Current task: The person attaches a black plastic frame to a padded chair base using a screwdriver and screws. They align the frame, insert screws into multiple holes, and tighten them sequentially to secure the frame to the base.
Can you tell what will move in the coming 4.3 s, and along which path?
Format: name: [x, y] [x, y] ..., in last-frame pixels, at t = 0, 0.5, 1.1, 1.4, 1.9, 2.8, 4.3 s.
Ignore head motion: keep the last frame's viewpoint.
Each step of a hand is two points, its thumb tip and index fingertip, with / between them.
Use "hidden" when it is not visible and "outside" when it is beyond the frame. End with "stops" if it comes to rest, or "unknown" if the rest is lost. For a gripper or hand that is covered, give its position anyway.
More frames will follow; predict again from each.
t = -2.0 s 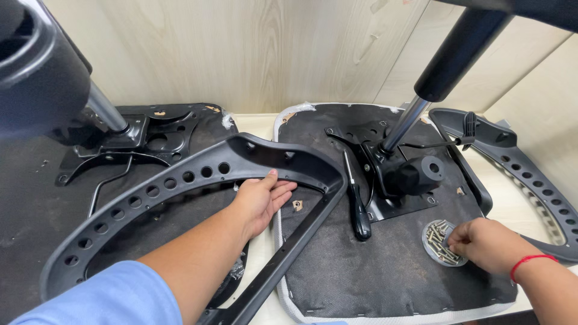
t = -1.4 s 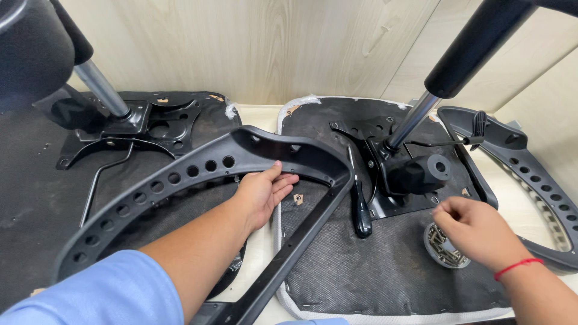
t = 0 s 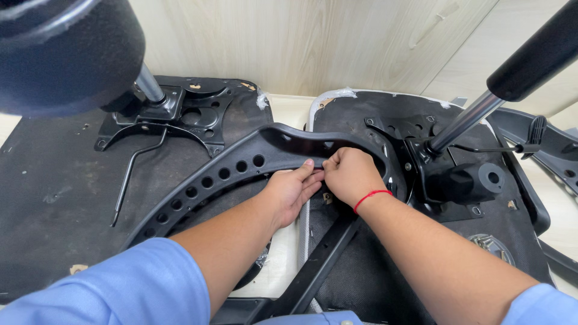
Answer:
black-handled screwdriver: hidden hidden [394, 198] [397, 192] [446, 141] [390, 148] [376, 131]
left hand: [309, 160]/[318, 169] [309, 162]/[320, 170] [310, 161]/[319, 170] [321, 169]/[322, 170] [321, 169]/[321, 170] [322, 169]/[321, 169] [312, 164]/[317, 167]
right hand: [326, 163]/[331, 170] [330, 164]/[328, 171] [390, 211]/[404, 197] [394, 223]/[412, 201] [451, 139]/[478, 131] [403, 143]/[417, 133] [395, 117]/[400, 105]

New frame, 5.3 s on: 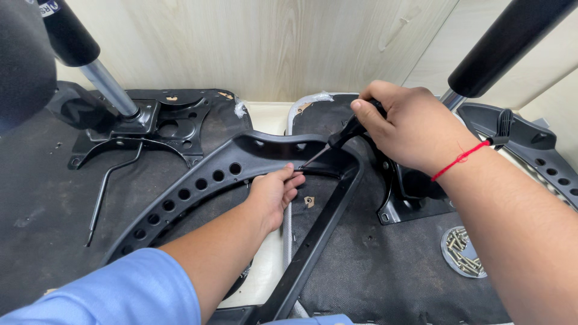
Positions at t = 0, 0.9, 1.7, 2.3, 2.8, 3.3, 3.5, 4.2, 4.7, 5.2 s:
black-handled screwdriver: [347, 134] [345, 132] [339, 132] [336, 130] [339, 130] [337, 130] [331, 134] [333, 133] [329, 134] [320, 131]
right hand: [361, 113]/[366, 109] [356, 113]/[345, 90] [348, 114]/[342, 103] [351, 113]/[340, 98] [360, 112]/[353, 101] [351, 112]/[343, 101] [338, 113]/[340, 105] [345, 115]/[343, 109] [338, 108]/[342, 110] [323, 103]/[326, 102]

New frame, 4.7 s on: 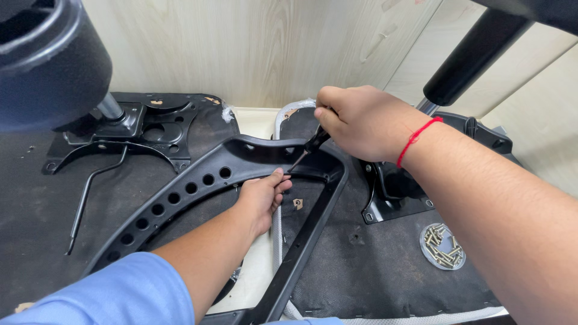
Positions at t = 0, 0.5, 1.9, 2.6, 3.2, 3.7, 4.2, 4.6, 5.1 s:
black plastic armrest frame: [237, 171] [235, 170] [218, 174] [213, 183] [208, 183] stops
black-handled screwdriver: [318, 139] [309, 137] [377, 162] [350, 206] [348, 214] stops
small metal screw: [289, 172] [287, 172] [270, 170] [270, 173] [266, 172] stops
left hand: [280, 170]/[287, 178] [279, 170]/[286, 178] [262, 165]/[282, 167] [283, 165]/[296, 166] [294, 163]/[300, 169] [289, 163]/[296, 171] [289, 164]/[303, 172] stops
right hand: [328, 115]/[330, 116] [314, 109]/[316, 109] [405, 165]/[404, 160] [335, 230]/[356, 216] [309, 204]/[329, 177] [311, 209]/[328, 180] [409, 228]/[407, 226] [468, 256]/[465, 251] [464, 252]/[459, 249]

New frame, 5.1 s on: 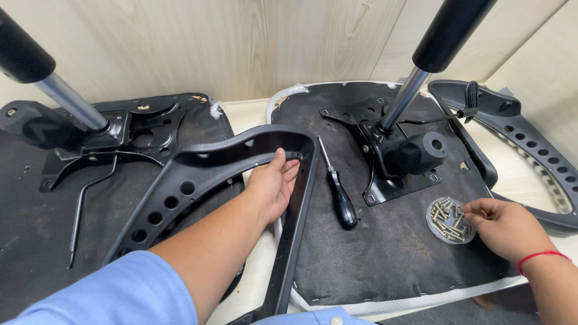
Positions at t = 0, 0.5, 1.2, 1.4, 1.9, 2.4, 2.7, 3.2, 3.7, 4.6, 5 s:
black-handled screwdriver: [337, 186] [337, 186] [337, 186] [337, 186] [337, 186] [337, 186] [337, 186] [337, 186] [337, 186] [345, 143] [365, 110]
small metal screw: hidden hidden hidden hidden [333, 157] [318, 155] [309, 153] [295, 151] stops
left hand: [279, 150]/[295, 157] [279, 150]/[293, 156] [279, 149]/[293, 157] [279, 149]/[294, 157] [277, 148]/[294, 158] [276, 146]/[294, 156] [276, 146]/[295, 155] [277, 146]/[296, 157] [277, 146]/[296, 154] [296, 152]/[295, 150] [297, 154]/[295, 150]
right hand: [467, 216]/[463, 214] [458, 222]/[463, 218] [451, 222]/[462, 224] [451, 220]/[464, 223] [335, 158]/[336, 163] [301, 155]/[299, 154] [296, 154]/[295, 154] [296, 151]/[300, 151] [304, 144]/[301, 144] [357, 158]/[368, 139] [387, 100]/[410, 76]

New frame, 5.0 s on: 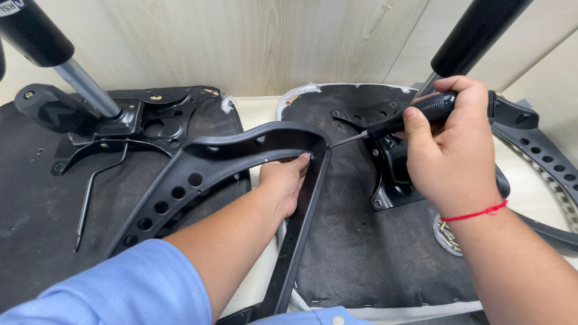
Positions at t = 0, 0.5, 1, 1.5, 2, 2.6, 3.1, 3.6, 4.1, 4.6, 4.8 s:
black-handled screwdriver: [394, 124] [367, 134] [364, 136] [361, 137] [361, 138] [360, 141] [363, 136] [354, 137] [349, 139] [346, 141] [349, 132]
left hand: [308, 157]/[307, 152] [308, 157]/[306, 150] [308, 157]/[307, 153] [308, 157]/[306, 153] [308, 158]/[306, 154] [307, 158]/[307, 155] [296, 152]/[306, 160] [296, 151]/[305, 160] [291, 148]/[305, 159] stops
right hand: [409, 110]/[436, 87] [375, 125]/[399, 100] [372, 126]/[392, 102] [363, 127]/[387, 103] [351, 133]/[386, 113] [356, 141]/[352, 123] [361, 130]/[350, 112] [350, 130]/[343, 116] [347, 124]/[357, 117] [349, 130]/[348, 122] [346, 128]/[339, 109]

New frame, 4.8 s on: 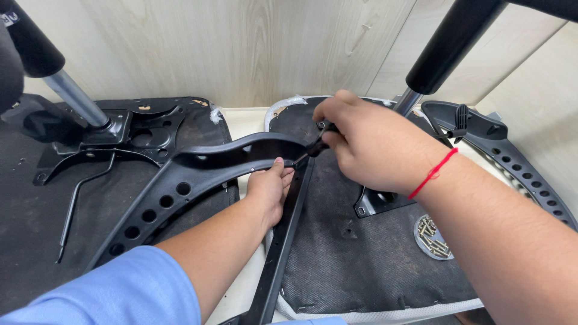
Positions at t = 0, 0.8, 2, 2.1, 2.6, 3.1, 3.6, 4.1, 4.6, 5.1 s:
black plastic armrest frame: [196, 183] [197, 182] [202, 175] [209, 173] [220, 172] stops
black-handled screwdriver: [322, 142] [320, 138] [341, 143] [347, 144] [338, 138] [327, 132] [336, 142] [340, 133] [338, 132] [344, 132]
small metal screw: [252, 169] [253, 168] [257, 164] [263, 162] [275, 164] stops
small metal screw: [294, 163] [295, 162] [303, 160] [311, 160] [323, 159] [316, 160] stops
left hand: [279, 158]/[291, 168] [279, 159]/[293, 168] [285, 154]/[295, 163] [292, 153]/[304, 163] [302, 158]/[312, 167] [310, 166]/[310, 167] [304, 160]/[309, 166] stops
right hand: [328, 138]/[322, 120] [326, 133]/[322, 116] [365, 145]/[346, 127] [373, 148]/[348, 128] [349, 125]/[348, 118] [330, 139]/[317, 120] [345, 123]/[364, 117] [357, 127]/[345, 112] [347, 118]/[344, 107] [357, 115]/[351, 108]

